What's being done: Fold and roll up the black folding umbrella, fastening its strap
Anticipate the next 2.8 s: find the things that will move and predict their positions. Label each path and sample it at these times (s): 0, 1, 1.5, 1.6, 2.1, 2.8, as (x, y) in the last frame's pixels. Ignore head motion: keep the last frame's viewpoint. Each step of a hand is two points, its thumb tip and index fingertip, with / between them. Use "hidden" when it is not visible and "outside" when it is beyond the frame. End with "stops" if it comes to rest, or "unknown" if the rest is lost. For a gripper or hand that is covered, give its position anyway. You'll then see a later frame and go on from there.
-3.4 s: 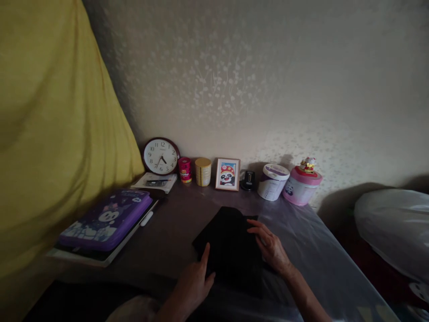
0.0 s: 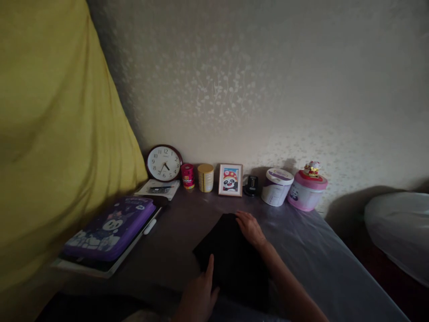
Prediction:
right hand: (238, 220)/(234, 216) (273, 266)/(261, 258) (252, 245)/(245, 242) (246, 239)/(239, 236) (218, 225)/(214, 226) (215, 227)/(211, 228)

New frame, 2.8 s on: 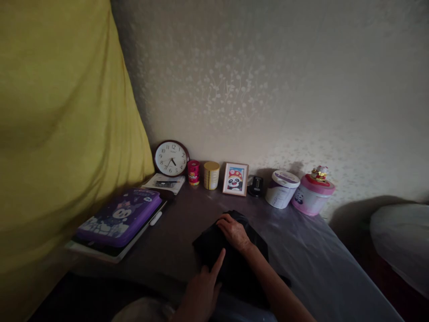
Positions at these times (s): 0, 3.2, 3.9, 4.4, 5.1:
black folding umbrella: (229, 252) (242, 262) (240, 265) stops
left hand: (216, 284)/(222, 251) (218, 283)/(212, 255) (219, 289)/(215, 256) (218, 292)/(207, 251) (217, 292)/(221, 260)
right hand: (220, 224)/(216, 225) (269, 254)/(257, 248) (226, 225)/(221, 224) (224, 229)/(219, 228) (230, 240)/(225, 240)

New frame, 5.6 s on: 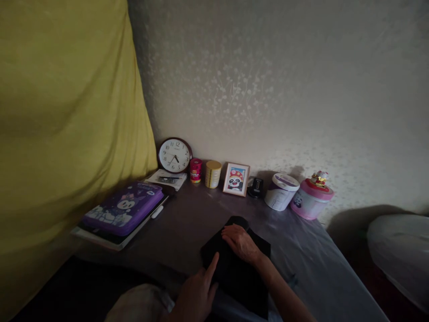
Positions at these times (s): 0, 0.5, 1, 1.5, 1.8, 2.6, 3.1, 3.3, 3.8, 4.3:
right hand: (226, 234)/(221, 232) (271, 234)/(266, 230) (272, 272)/(262, 263) (273, 279)/(260, 271) (267, 268)/(259, 266) (222, 228)/(216, 226) (219, 229)/(214, 229) (219, 234)/(214, 231) (234, 224)/(229, 220) (222, 232)/(219, 235)

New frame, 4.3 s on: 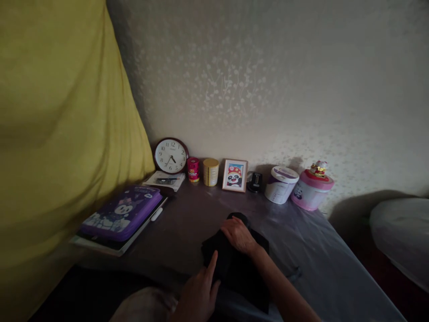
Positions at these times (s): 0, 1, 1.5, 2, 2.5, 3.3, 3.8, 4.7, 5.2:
black folding umbrella: (234, 256) (234, 252) (234, 253) (232, 251) (230, 252) (228, 251) (229, 251) (229, 253) (228, 249)
right hand: (222, 229)/(219, 233) (273, 274)/(262, 267) (272, 281)/(259, 272) (265, 262)/(258, 256) (234, 226)/(227, 223) (214, 225)/(210, 226) (223, 245)/(217, 242) (224, 220)/(221, 221) (268, 244)/(261, 238)

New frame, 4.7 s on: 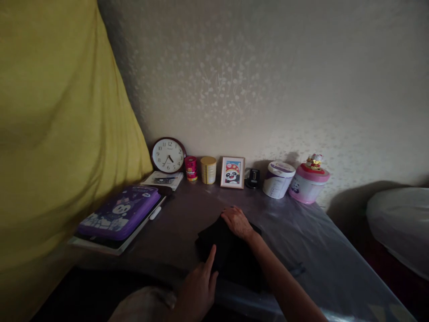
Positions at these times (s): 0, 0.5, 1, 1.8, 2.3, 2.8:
right hand: (223, 216)/(220, 217) (267, 237)/(260, 232) (264, 256)/(254, 253) (227, 221)/(221, 220) (218, 223)/(215, 223) (218, 228)/(213, 226)

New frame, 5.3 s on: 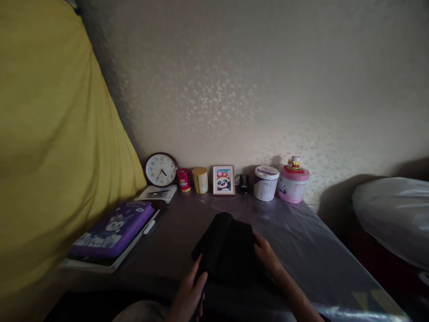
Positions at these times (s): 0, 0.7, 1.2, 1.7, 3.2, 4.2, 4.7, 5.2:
black folding umbrella: (225, 249) (222, 251) (219, 251) stops
left hand: (208, 267)/(200, 256) (204, 269)/(199, 255) (203, 271)/(200, 255) (203, 274)/(196, 251) stops
right hand: (253, 240)/(246, 233) (245, 240)/(235, 235) (215, 225)/(210, 224) (204, 228)/(201, 228) (209, 242)/(205, 240) (254, 245)/(245, 238) (235, 235)/(228, 233) (213, 227)/(209, 227)

